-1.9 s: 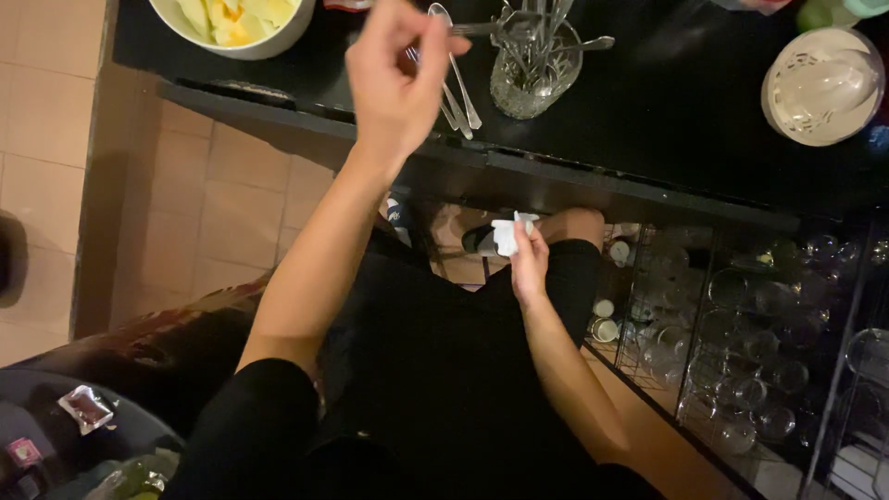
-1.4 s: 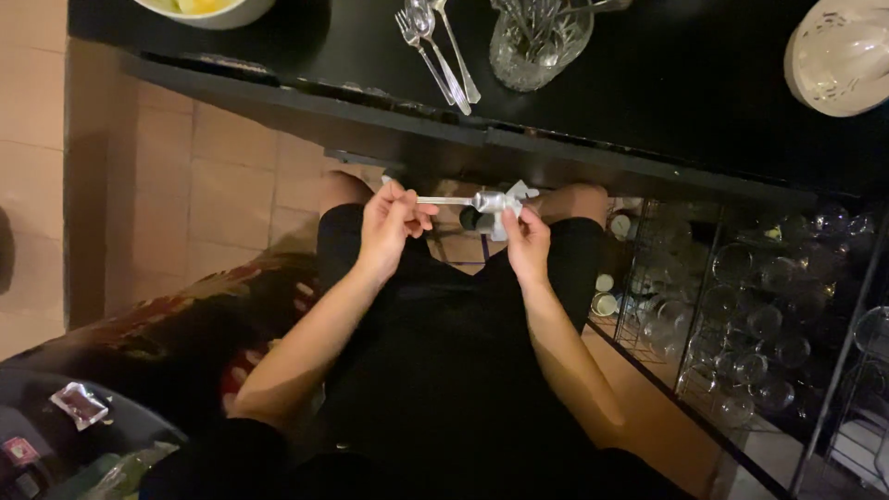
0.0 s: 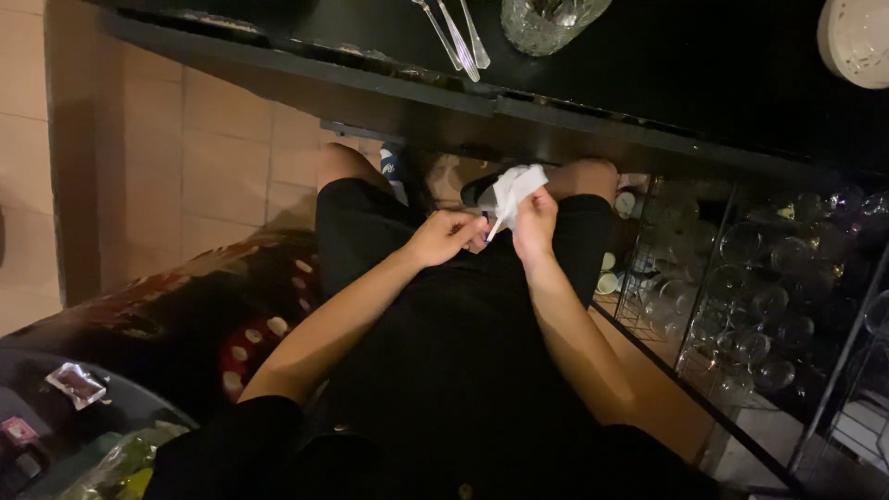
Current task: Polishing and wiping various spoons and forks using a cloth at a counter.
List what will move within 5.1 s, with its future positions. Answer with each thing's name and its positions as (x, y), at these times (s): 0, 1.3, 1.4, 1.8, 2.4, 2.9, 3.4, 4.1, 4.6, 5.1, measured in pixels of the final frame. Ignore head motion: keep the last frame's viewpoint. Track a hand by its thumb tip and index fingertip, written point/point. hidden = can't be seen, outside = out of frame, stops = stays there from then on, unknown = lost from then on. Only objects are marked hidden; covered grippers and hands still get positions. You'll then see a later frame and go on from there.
white cloth: (515, 190) (508, 191) (526, 187) (508, 192) (528, 188) (523, 194) (512, 194) (515, 189) (518, 184) (487, 194)
small silver spoon: (496, 226) (492, 209) (496, 205) (487, 209) (495, 208) (493, 208) (493, 190) (490, 207) (493, 207) (509, 182)
left hand: (482, 227)/(486, 232) (480, 225)/(480, 227) (480, 224)/(479, 226) (480, 222)/(479, 223) (480, 226)/(480, 228) (476, 215)/(484, 223) (472, 210)/(473, 210) (477, 218)/(475, 218) (479, 219)/(477, 220) (477, 217)/(476, 213)
right hand: (521, 185)/(515, 181) (519, 186)/(515, 174) (526, 185)/(527, 173) (503, 194)/(500, 183) (527, 185)/(522, 179) (524, 183)/(518, 183) (529, 182)/(516, 173) (520, 179)/(523, 169) (525, 179)/(519, 175) (499, 191)/(492, 191)

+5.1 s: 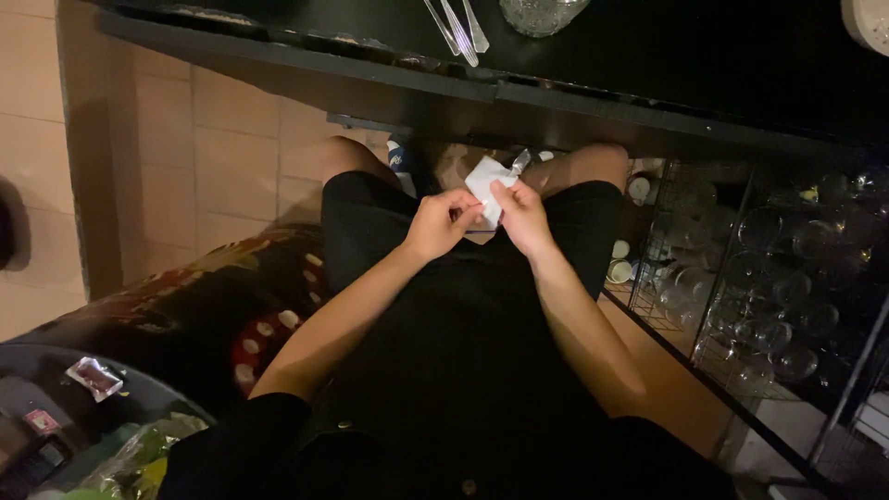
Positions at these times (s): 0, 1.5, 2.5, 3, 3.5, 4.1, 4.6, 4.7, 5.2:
white cloth: (489, 186) (521, 168) (527, 171) (525, 159) (522, 168) (497, 179) (472, 212) (473, 208) (498, 179)
small silver spoon: (510, 174) (500, 192) (504, 196) (506, 188) (508, 190) (508, 167) (466, 181) (462, 172) (433, 6)
left hand: (478, 210)/(477, 206) (479, 213)/(476, 213) (488, 212)/(486, 212) (485, 212)/(482, 211) (486, 213)/(485, 210) (485, 209)/(482, 206) (469, 178)/(466, 178) (458, 157)/(456, 164) (406, 2)/outside
right hand: (501, 183)/(494, 183) (531, 171)/(525, 169) (544, 168)/(538, 171) (524, 175)/(524, 176) (528, 175)/(524, 172) (502, 188)/(498, 185) (476, 208)/(471, 206) (481, 204)/(476, 203) (519, 184)/(503, 174)

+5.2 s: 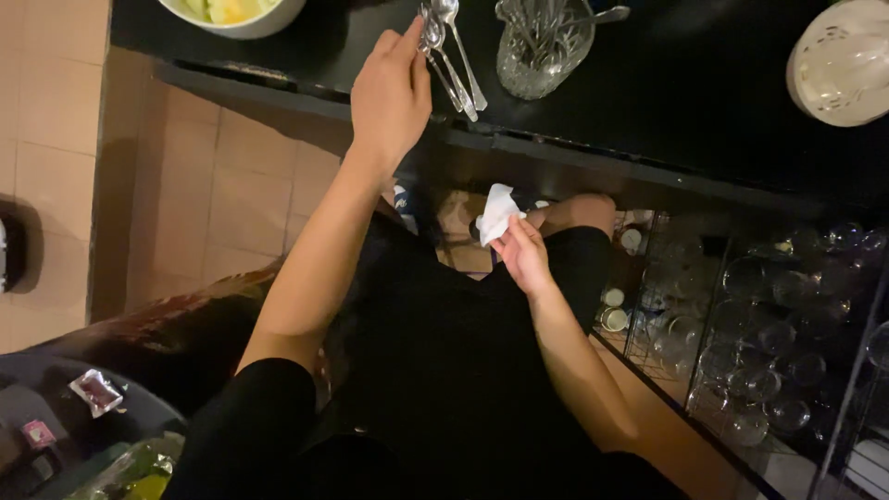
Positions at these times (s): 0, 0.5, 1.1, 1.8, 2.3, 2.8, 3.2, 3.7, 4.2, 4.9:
white cloth: (497, 212) (500, 214) (505, 213) (518, 205) (522, 205) (486, 213) (527, 206) (516, 212) (506, 211) (518, 210)
small silver fork: hidden hidden (464, 28) (499, 229) (500, 233) (504, 204) (502, 235) (496, 234) stops
left hand: (419, 58)/(425, 21) (507, 12)/(489, 10) outside (479, 246)/(470, 246) (481, 251)/(483, 253) (480, 247)/(485, 249) (485, 254)/(487, 255) (482, 249)/(484, 252) stops

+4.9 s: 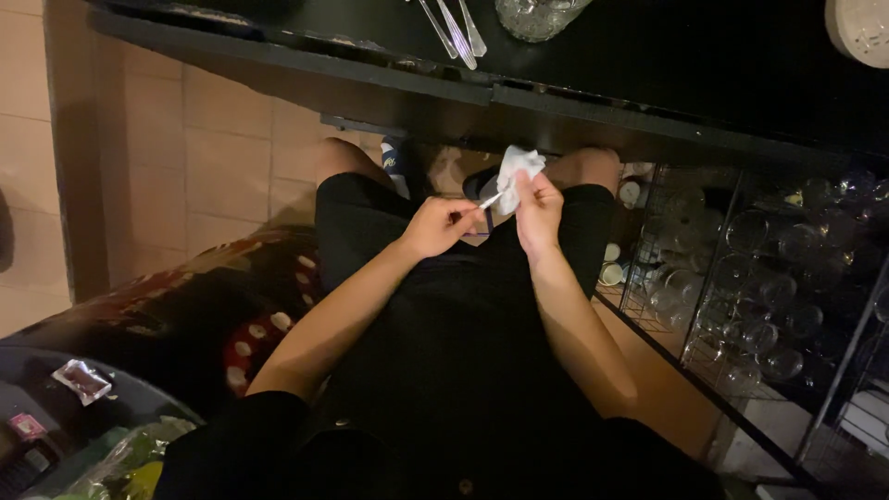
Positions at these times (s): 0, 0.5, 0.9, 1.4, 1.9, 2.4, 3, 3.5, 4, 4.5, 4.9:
white cloth: (518, 175) (509, 169) (505, 177) (497, 176) (535, 168) (482, 198) (487, 196) (504, 184) (505, 180) (515, 169) (512, 181)
small silver fork: (493, 200) (491, 199) (489, 202) (507, 177) (500, 200) (483, 168) (443, 118) outside outside outside outside
small silver spoon: hidden hidden hidden hidden hidden hidden hidden hidden hidden (484, 159) (483, 195)
left hand: (477, 216)/(481, 217) (479, 212)/(483, 214) (481, 218)/(482, 219) (479, 209)/(482, 211) (480, 220)/(483, 221) (469, 201)/(465, 199) (437, 102)/(443, 107) outside outside (443, 158)/(435, 168) (456, 206)/(452, 206)
right hand: (524, 172)/(515, 171) (520, 173)/(507, 174) (512, 177)/(505, 171) (508, 183)/(498, 187) (532, 171)/(526, 166) (486, 195)/(479, 195) (496, 194)/(486, 192) (523, 179)/(505, 167) (525, 177)/(507, 167) (557, 168)/(522, 147) (513, 180)/(510, 178)

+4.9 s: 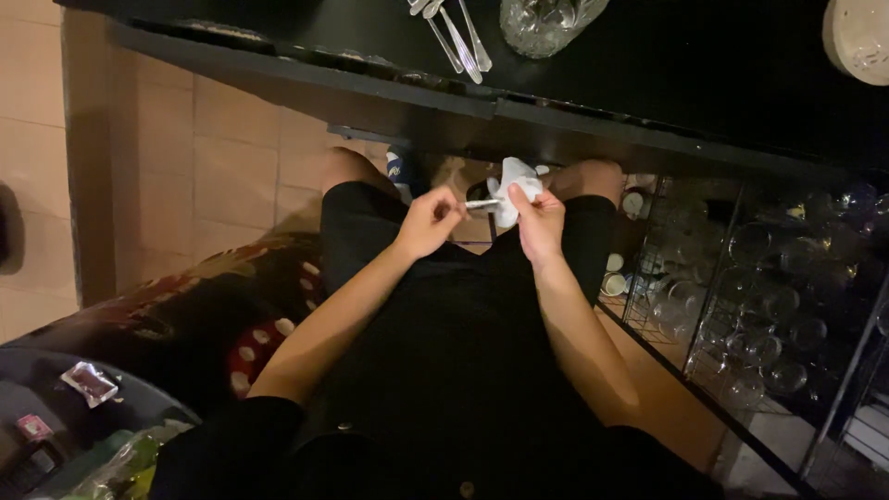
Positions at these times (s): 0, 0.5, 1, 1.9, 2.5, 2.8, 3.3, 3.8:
white cloth: (515, 189) (522, 183) (529, 191) (528, 194) (527, 195) (527, 187) (526, 184) (496, 202)
small silver spoon: (486, 203) (495, 193) (489, 180) (496, 207) (492, 215) (493, 207) (496, 204) (504, 182)
left hand: (460, 213)/(456, 213) (469, 214)/(466, 218) (466, 206)/(461, 210) (476, 224)/(473, 222) (480, 224)/(477, 222) (477, 223)/(475, 222) (478, 224)/(476, 223) (473, 217)/(470, 216)
right hand: (515, 188)/(513, 186) (541, 182)/(520, 169) (547, 179)/(529, 165) (521, 185)/(517, 176) (517, 184)/(509, 173) (520, 185)/(523, 165) (524, 184)/(523, 175) (495, 199)/(491, 188)

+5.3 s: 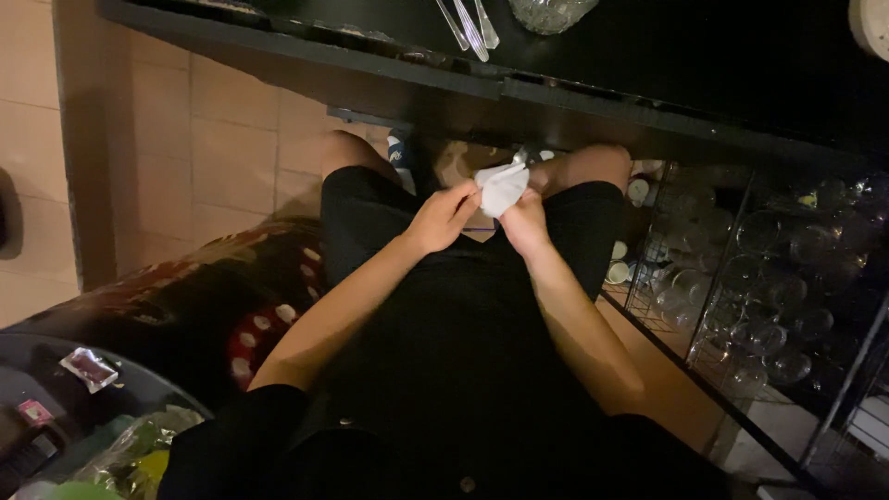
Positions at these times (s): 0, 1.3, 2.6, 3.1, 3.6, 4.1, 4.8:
white cloth: (501, 187) (520, 179) (527, 179) (528, 170) (522, 172) (521, 170) (515, 176)
small silver spoon: (506, 169) (500, 188) (500, 185) (409, 5) outside outside outside
small silver utensil: hidden hidden hidden hidden hidden outside (486, 206)
left hand: (476, 199)/(474, 200) (382, 209)/(373, 176) (475, 206)/(469, 208) (365, 75)/(363, 52) outside outside (468, 220)/(466, 217)
right hand: (499, 187)/(499, 178) (514, 178)/(512, 164) (541, 171)/(534, 160) (542, 163)/(528, 149) (528, 172)/(521, 160) (527, 173)/(517, 159) (511, 176)/(509, 168)

